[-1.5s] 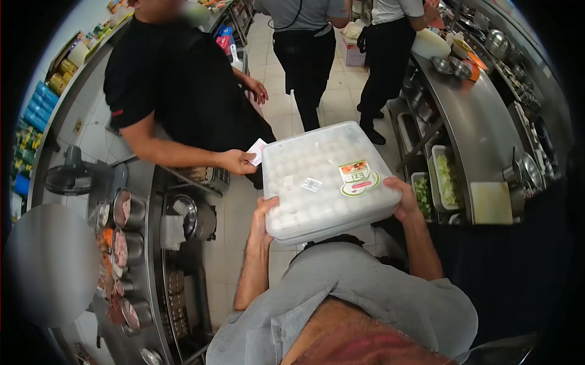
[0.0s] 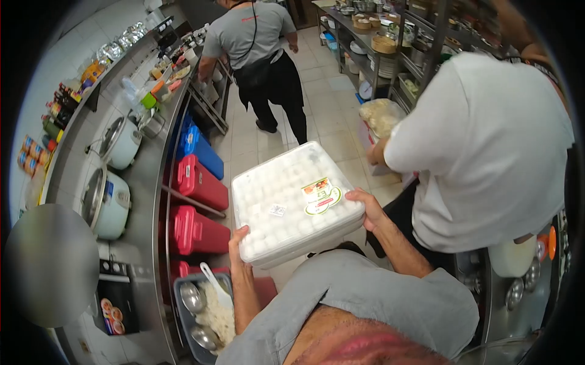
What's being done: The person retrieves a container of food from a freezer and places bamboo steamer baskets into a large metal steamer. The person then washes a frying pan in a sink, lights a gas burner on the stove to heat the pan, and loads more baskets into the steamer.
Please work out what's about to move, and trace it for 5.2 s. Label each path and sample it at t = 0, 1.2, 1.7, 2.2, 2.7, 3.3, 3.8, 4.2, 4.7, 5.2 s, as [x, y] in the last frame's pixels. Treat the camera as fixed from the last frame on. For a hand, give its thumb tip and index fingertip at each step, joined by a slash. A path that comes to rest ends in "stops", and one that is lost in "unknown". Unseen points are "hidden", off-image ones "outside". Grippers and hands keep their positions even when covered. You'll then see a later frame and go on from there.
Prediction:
translucent lidded food container: [294, 201] [265, 43] [281, 24] [291, 13] [305, 5] [321, 4] [326, 3] stops
left hand: [243, 225]/[253, 216] [243, 44]/[249, 47] [264, 23]/[268, 26] [277, 11]/[280, 13] [294, 2]/[297, 4] [311, 0]/[314, 3] [319, 0]/[321, 3] [319, 0]/[322, 3] [305, 2]/[307, 4] [303, 1]/[303, 3]
right hand: [347, 190]/[341, 187] [283, 35]/[285, 41] [294, 17]/[295, 20] [302, 9]/[302, 11] [313, 2]/[313, 4] [324, 1]/[325, 3] [325, 1]/[328, 3] [329, 5]/[332, 7] outside outside

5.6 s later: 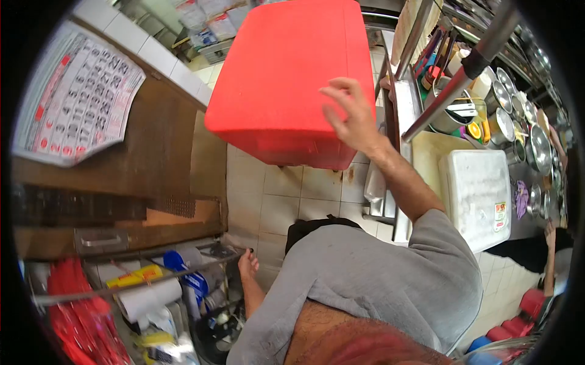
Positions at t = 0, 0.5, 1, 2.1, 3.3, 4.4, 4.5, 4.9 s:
left hand: [246, 247]/[249, 248] [191, 141]/[194, 141] [187, 85]/[191, 85] [261, 26]/[262, 29] [384, 18]/[384, 20] [479, 52]/[478, 53] [484, 57]/[483, 58] [530, 92]/[532, 95]
right hand: [328, 106]/[326, 88] [302, 49]/[314, 39] [299, 49]/[319, 42] [336, 46]/[347, 54] [466, 13]/[473, 14] [533, 100]/[534, 102] [532, 103]/[534, 105] [531, 105]/[532, 106]

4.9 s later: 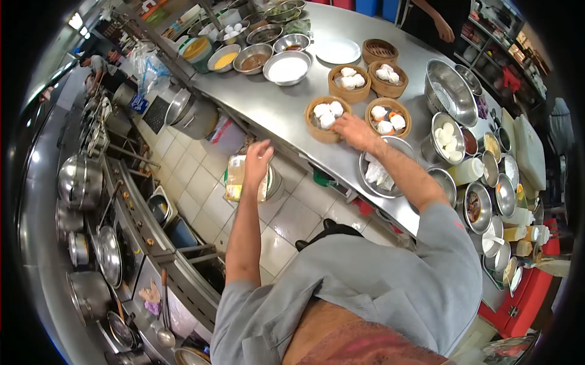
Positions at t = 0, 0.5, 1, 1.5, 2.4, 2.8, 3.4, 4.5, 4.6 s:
larger bamboo basket of buns: [327, 119] [333, 120] [318, 103] [206, 96] [103, 130] [86, 140] [73, 141] [60, 148] [62, 153]
small bamboo basket of buns: [349, 82] [349, 82] [328, 80] [214, 130] [111, 204] [108, 209] hidden [81, 179] [81, 179]
domed metal steamer lid: [71, 179] [71, 179] [71, 179] [71, 179] [71, 179] [71, 179] [71, 179] [59, 191] [59, 191]
left hand: [272, 150]/[269, 142] [332, 95]/[331, 76] [322, 96]/[321, 89] [209, 154]/[201, 141] [119, 202]/[114, 208] [115, 205]/[110, 212] [61, 168]/[58, 172] [46, 194]/[45, 199] [46, 193]/[45, 199]
right hand: [343, 131]/[336, 127] [356, 143]/[351, 136] [344, 126]/[333, 115] [220, 112]/[207, 106] [112, 124]/[107, 125] [96, 133]/[92, 133] [82, 132]/[78, 133] [69, 147]/[66, 148] [70, 154]/[68, 155]

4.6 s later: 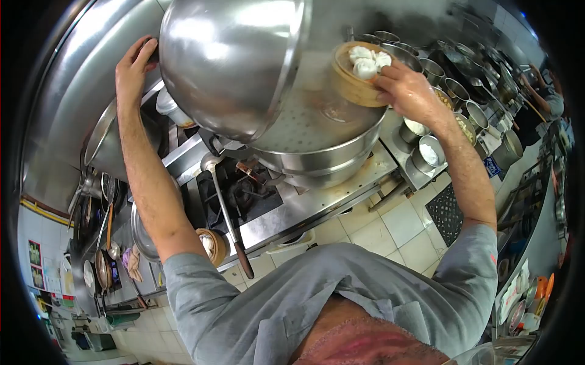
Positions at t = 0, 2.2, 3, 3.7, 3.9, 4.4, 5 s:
larger bamboo basket of buns: [365, 72] [324, 88] [324, 88] [324, 88] [324, 88] hidden hidden
small bamboo basket of buns: [209, 247] [187, 258] [370, 118] hidden hidden hidden hidden
domed metal steamer lid: [233, 62] [267, 82] [256, 71] [279, 66] [289, 73] [298, 86] [307, 100]
left hand: [152, 38]/[150, 35] [163, 35]/[165, 33] [170, 28]/[172, 26] [185, 22]/[182, 19] [193, 20]/[189, 18] unknown
right hand: [386, 93]/[382, 83] [220, 265]/[218, 263] [417, 154]/[410, 137] [290, 107]/[282, 100] [286, 107]/[279, 98] unknown

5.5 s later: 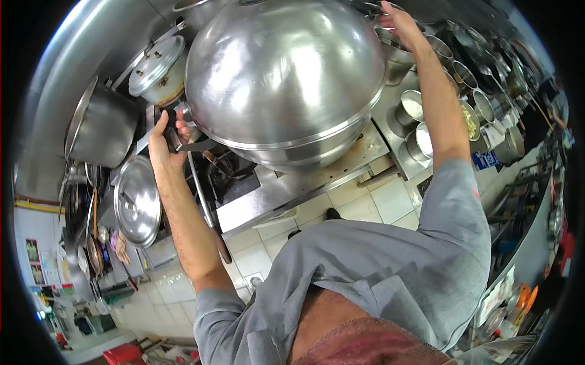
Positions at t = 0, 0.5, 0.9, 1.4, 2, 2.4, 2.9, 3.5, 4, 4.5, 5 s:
domed metal steamer lid: [285, 68] [282, 70] [283, 53] [286, 70] [285, 66] [272, 59] [272, 59] hidden hidden hidden hidden
perforated metal steamer tier: [292, 151] [305, 145] [301, 125] [309, 145] [282, 136] [267, 131] [267, 131] hidden hidden hidden hidden
left hand: [163, 107]/[176, 110] [165, 108]/[169, 111] [150, 87]/[155, 89] [166, 103]/[167, 104] [164, 110]/[166, 110] [134, 244]/[127, 232] [152, 327]/[152, 322] [144, 338]/[146, 337] [136, 344]/[138, 343] [105, 317]/[104, 315] [93, 292]/[95, 291]
right hand: [381, 9]/[377, 12] [355, 0]/[355, 4] outside outside/[366, 2] [359, 1]/[355, 6] [441, 1]/outside [93, 257]/[90, 252] [83, 287]/[82, 283] [88, 293]/[84, 288] [82, 263]/[77, 262] [77, 264]/[73, 258]

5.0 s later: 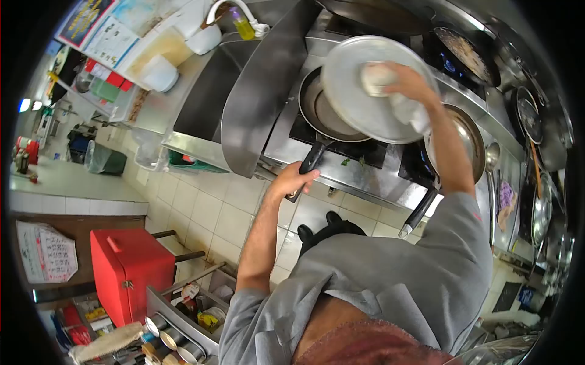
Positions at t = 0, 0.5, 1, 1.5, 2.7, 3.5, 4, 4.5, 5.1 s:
flat metal pan lid: [379, 89] [453, 151] [447, 141] stops
white cloth: [388, 89] [458, 154] [461, 154] stops
black-handled frying pan: [336, 105] [342, 78] [181, 54] [200, 99] [218, 85] [220, 74] [224, 76] stops
faucet handle: hidden [246, 32] [241, 32] [238, 32] [274, 29] stops
steel wool scrubber: hidden hidden hidden hidden [160, 74] [220, 80] [226, 95] [248, 81] [239, 72]
left hand: [318, 172]/[310, 168] [318, 168]/[316, 161] [170, 162]/[169, 155] [183, 155]/[185, 152] [187, 124]/[184, 124] [185, 115]/[186, 113] [195, 115]/[192, 114] [189, 115]/[189, 114] [188, 120]/[188, 118]
right hand: [387, 88]/[383, 65] [457, 148]/[466, 134] [402, 32]/[410, 25] [240, 26]/[253, 27] [152, 72]/[148, 71] [219, 78]/[224, 71] [221, 97]/[227, 95] [245, 84]/[247, 77] [230, 76]/[236, 69]

